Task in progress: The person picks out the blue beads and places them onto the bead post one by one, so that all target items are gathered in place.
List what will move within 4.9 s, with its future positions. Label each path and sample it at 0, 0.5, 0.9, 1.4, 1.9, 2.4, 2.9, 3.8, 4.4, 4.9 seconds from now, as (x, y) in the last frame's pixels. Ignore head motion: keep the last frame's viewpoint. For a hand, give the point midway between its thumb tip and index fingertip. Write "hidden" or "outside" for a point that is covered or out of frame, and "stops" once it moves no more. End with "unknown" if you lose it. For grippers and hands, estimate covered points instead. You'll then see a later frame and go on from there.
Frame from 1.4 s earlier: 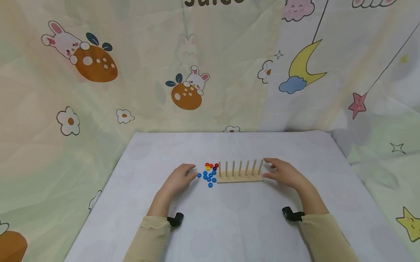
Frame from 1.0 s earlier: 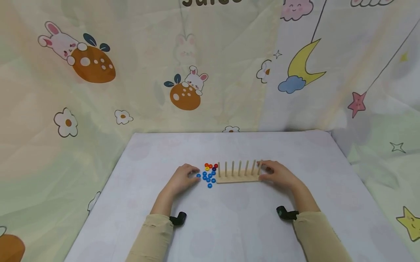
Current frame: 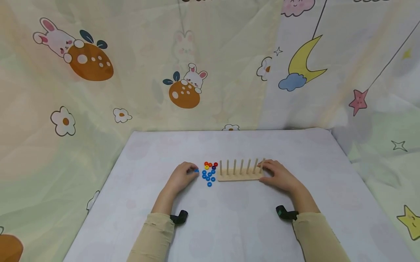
blue bead: (196, 170) (197, 165) (199, 162) (204, 159) (214, 156) (223, 156) (227, 159) (227, 168) (226, 172) (226, 172)
left hand: (199, 172) (200, 167) (201, 164) (207, 160) (217, 157) (225, 157) (229, 160) (229, 170) (226, 172) (219, 170)

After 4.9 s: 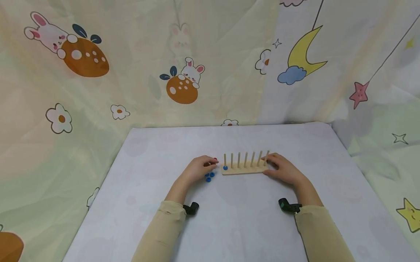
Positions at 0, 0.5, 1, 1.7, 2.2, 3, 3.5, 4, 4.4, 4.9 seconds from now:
blue bead: (208, 180) (208, 180) (208, 174) (204, 170) (209, 165) (221, 152) (225, 154) (225, 160) (225, 164) (225, 166)
left hand: (218, 166) (214, 177) (214, 176) (208, 171) (210, 167) (223, 154) (228, 155) (228, 161) (228, 165) (227, 167)

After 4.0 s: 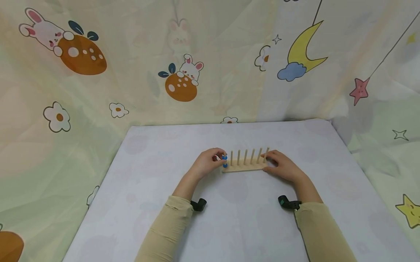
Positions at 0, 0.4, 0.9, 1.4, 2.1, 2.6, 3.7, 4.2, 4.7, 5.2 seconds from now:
blue bead: hidden hidden hidden hidden (199, 166) (198, 166) (196, 161) (201, 155) (212, 150) (222, 150)
left hand: (228, 159) (228, 163) (227, 165) (213, 160) (199, 164) (200, 167) (198, 162) (204, 156) (216, 151) (222, 151)

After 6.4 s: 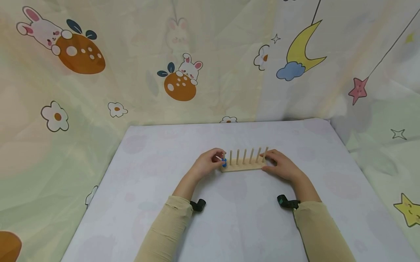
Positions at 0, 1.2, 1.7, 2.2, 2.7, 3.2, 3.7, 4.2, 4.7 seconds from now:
blue bead: (198, 161) (198, 161) (198, 161) (198, 161) (198, 161) (198, 159) (201, 156) (209, 151) (220, 149)
left hand: (227, 159) (211, 158) (199, 160) (198, 161) (200, 161) (200, 160) (203, 157) (212, 152) (222, 150)

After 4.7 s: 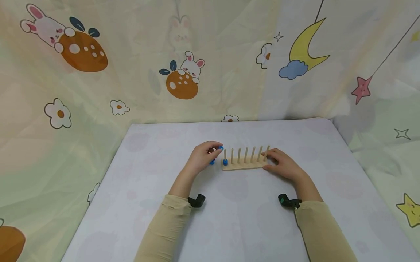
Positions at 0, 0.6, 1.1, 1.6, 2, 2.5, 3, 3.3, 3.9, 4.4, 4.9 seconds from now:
blue bead: (221, 148) (225, 150) (225, 155) (225, 158) stops
left hand: (224, 148) (227, 151) (227, 155) (227, 160) (227, 160) (214, 160) (203, 160) (202, 164) stops

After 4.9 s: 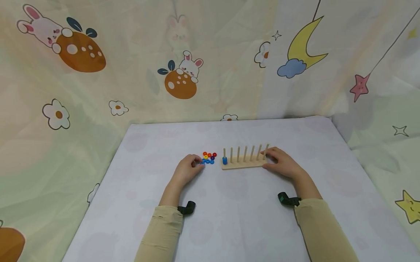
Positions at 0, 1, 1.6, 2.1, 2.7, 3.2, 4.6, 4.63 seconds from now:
blue bead: (201, 163) (210, 154) (219, 148) (223, 147) (225, 152) (225, 156) stops
left hand: (204, 164) (212, 155) (221, 149) (225, 148) (227, 152) (226, 155) (204, 160) (204, 160)

